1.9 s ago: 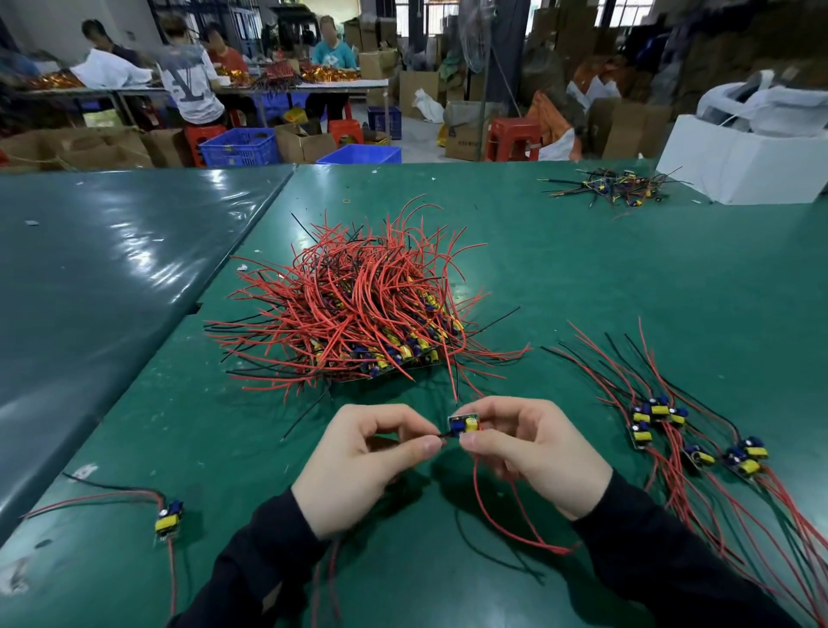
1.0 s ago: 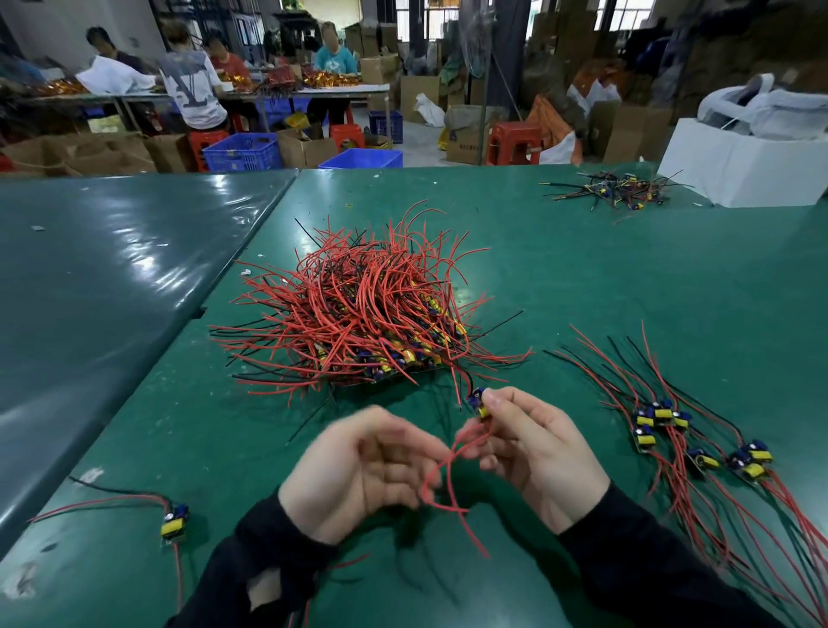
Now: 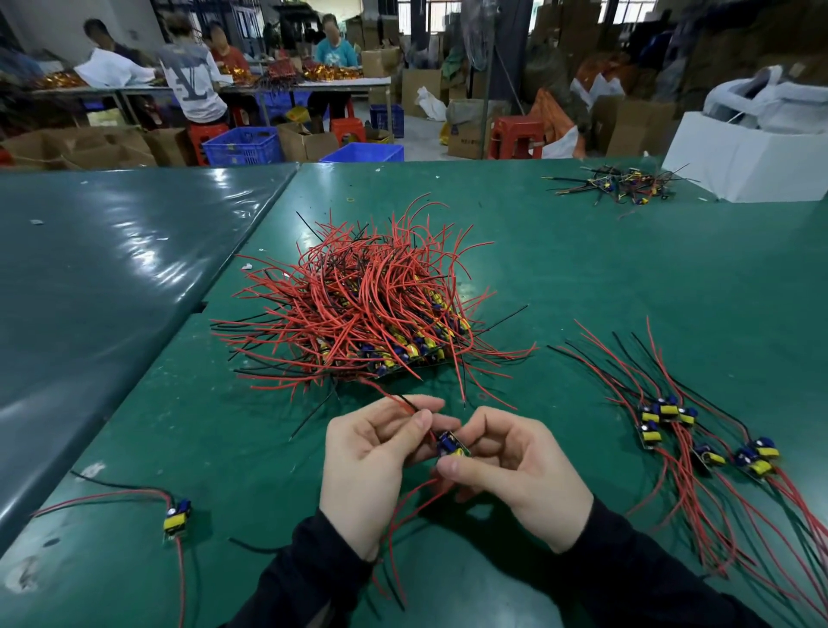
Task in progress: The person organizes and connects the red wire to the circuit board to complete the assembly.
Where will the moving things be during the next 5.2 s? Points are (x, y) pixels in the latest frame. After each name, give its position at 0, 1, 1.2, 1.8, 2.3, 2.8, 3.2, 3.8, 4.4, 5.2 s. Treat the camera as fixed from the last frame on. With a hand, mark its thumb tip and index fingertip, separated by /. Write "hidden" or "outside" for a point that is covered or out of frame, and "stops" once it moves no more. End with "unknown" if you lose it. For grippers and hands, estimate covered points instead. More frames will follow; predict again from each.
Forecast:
small circuit board with red and black wires: (450, 444) (452, 482) (455, 495) (428, 483) (453, 444) (468, 452) (478, 475) (479, 473) (471, 487) (468, 450)
left hand: (424, 411)/(439, 406) (403, 398)/(422, 394) (394, 392)/(416, 396) (397, 388)/(409, 373) (457, 435)/(456, 434) (435, 415)/(452, 417) (406, 397)/(438, 411) (393, 379)/(407, 407) (367, 371)/(363, 407) (453, 439)/(455, 429)
right hand: (441, 474)/(458, 453) (445, 522)/(466, 488) (444, 531)/(451, 496) (412, 504)/(416, 479) (442, 452)/(433, 453) (450, 447)/(465, 470) (438, 465)/(456, 481) (439, 465)/(458, 483) (430, 482)/(450, 498) (440, 458)/(446, 458)

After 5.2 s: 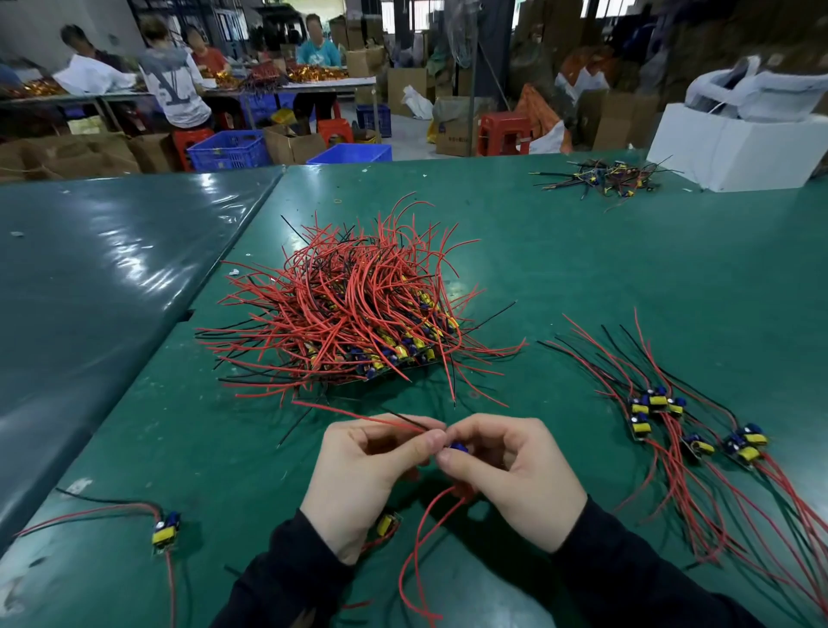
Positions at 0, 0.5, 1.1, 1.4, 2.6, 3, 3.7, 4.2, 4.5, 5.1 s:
small circuit board with red and black wires: (459, 449) (461, 459) (464, 448) (453, 467) (462, 444) (470, 423) (463, 412) (479, 398) (492, 394) (507, 390)
left hand: (444, 439)/(446, 429) (443, 448)/(440, 449) (392, 391)/(411, 413) (375, 384)/(373, 422) (468, 489)/(479, 492) (456, 452)/(462, 470) (439, 421)/(436, 454) (435, 424)/(450, 452) stops
right hand: (433, 459)/(437, 459) (436, 468)/(434, 456) (435, 456)/(443, 459) (427, 472)/(433, 471) (454, 435)/(447, 428) (469, 415)/(473, 412) (475, 408)/(462, 407) (493, 393)/(476, 390) (468, 423)/(466, 393) (480, 411)/(478, 385)

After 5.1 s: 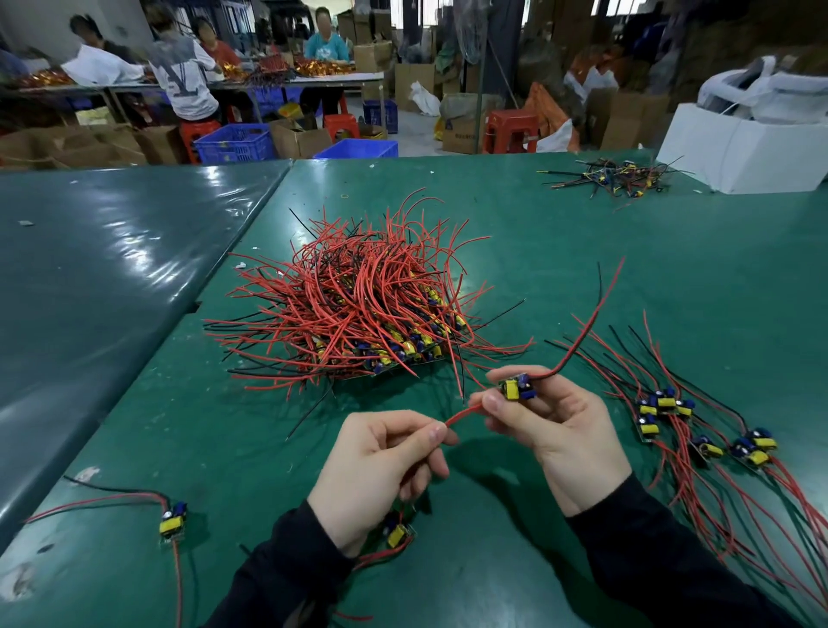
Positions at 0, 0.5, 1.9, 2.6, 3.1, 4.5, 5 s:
small circuit board with red and black wires: (516, 388) (522, 384) (534, 386) (583, 380) (586, 368) (628, 383) (568, 367)
left hand: (440, 427)/(455, 446) (448, 432)/(463, 455) (441, 454)/(449, 481) (461, 461)/(475, 485) (474, 468)/(483, 487) (462, 434)/(480, 442) (452, 436)/(474, 449)
right hand: (489, 409)/(488, 383) (496, 404)/(493, 377) (498, 407)/(499, 380) (481, 402)/(480, 438) (471, 395)/(496, 452) (507, 376)/(500, 428) (529, 350)/(479, 387)

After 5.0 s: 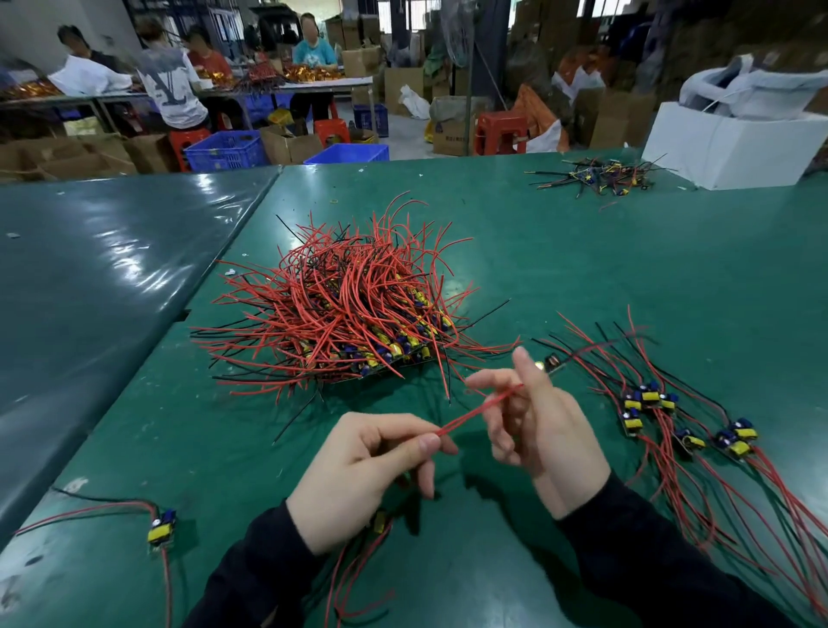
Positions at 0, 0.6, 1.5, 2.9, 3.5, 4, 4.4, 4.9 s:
small circuit board with red and black wires: (549, 364) (525, 363) (458, 409) (455, 423) (465, 412) (458, 420) (469, 408) (505, 373)
left hand: (437, 435)/(460, 447) (438, 425)/(443, 423) (441, 434)/(481, 462) (436, 434)/(443, 471) (429, 438)/(442, 463) (418, 437)/(426, 462) (417, 444)/(427, 466) (431, 454)/(439, 478)
right hand: (510, 349)/(463, 386) (500, 363)/(500, 390) (456, 412)/(428, 400) (457, 421)/(446, 412) (468, 409)/(460, 401) (459, 416)/(454, 408) (471, 403)/(464, 396) (507, 366)/(499, 360)

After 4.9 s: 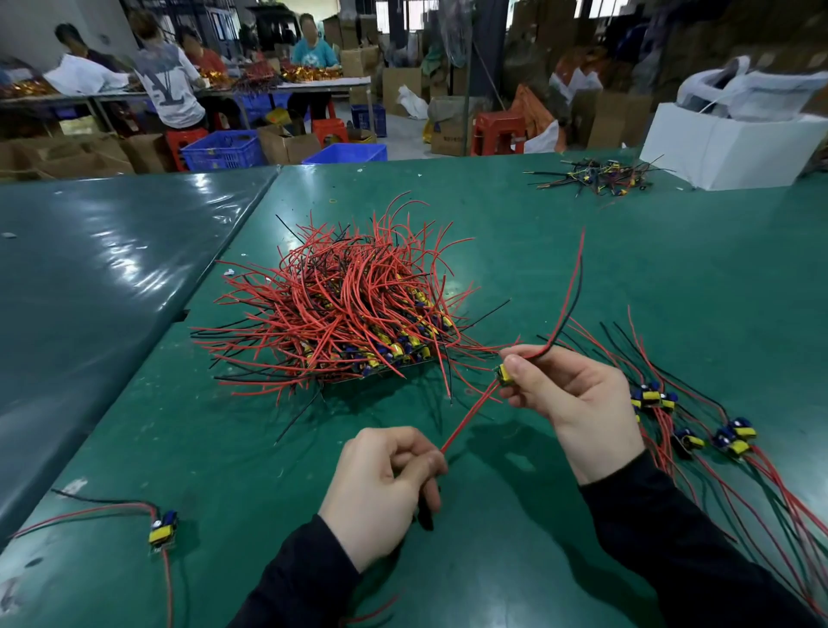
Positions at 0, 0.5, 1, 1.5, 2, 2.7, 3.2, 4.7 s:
small circuit board with red and black wires: (507, 373) (531, 358) (541, 356) (656, 345) (680, 416) stops
small circuit board with red and black wires: (377, 526) (377, 526) (377, 526) (377, 526) (377, 526) (455, 413) (458, 412) (443, 430)
left hand: (432, 454)/(440, 478) (469, 466)/(481, 478) (483, 485)/(475, 507) (411, 391)/(422, 412) (354, 367)/(382, 400) (401, 402)/(405, 437) (331, 351)/(418, 398) (418, 426)/(430, 423)
right hand: (509, 366)/(500, 359) (532, 345)/(524, 343) (541, 341)/(536, 342) (642, 325)/(617, 336) (559, 346)/(561, 349) (436, 428)/(451, 416) (435, 435)/(448, 411) (434, 463)/(436, 430)

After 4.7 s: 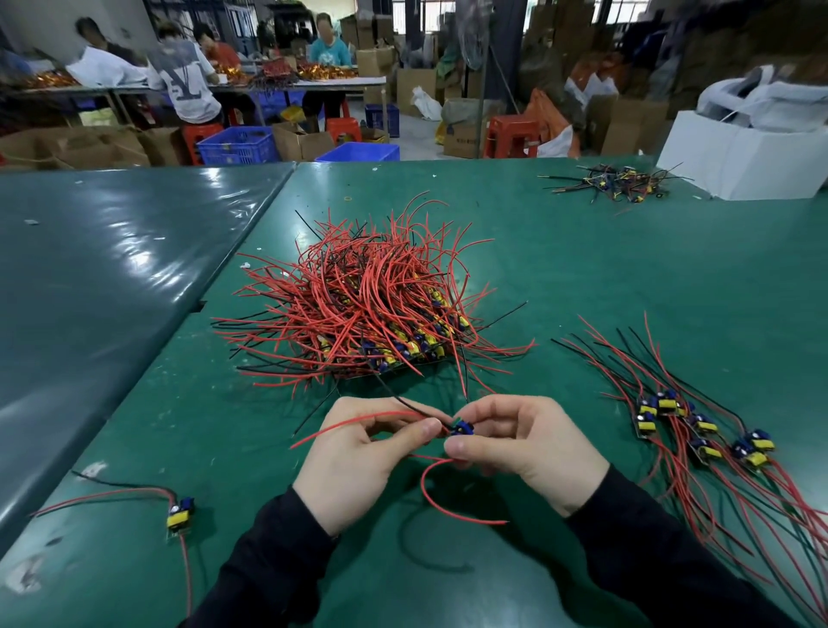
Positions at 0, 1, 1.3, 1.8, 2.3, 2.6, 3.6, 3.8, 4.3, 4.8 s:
small circuit board with red and black wires: (461, 429) (458, 436) (452, 440) (452, 454) (452, 463) (453, 465) (440, 490) (440, 490) (434, 504) (438, 488)
left hand: (435, 424)/(447, 421) (427, 408)/(440, 420) (428, 410)/(441, 419) (431, 415)/(443, 409) (410, 405)/(421, 410) (410, 402)/(414, 401) (386, 389)/(389, 385) (387, 385)/(392, 380) (370, 371)/(368, 361) (369, 366)/(369, 346)
right hand: (452, 461)/(453, 429) (441, 451)/(448, 452) (437, 438)/(439, 443) (436, 448)/(442, 470) (434, 455)/(438, 478) (435, 457)/(441, 484) (420, 474)/(430, 505) (421, 477)/(432, 506) (414, 490)/(428, 519) (418, 473)/(425, 500)

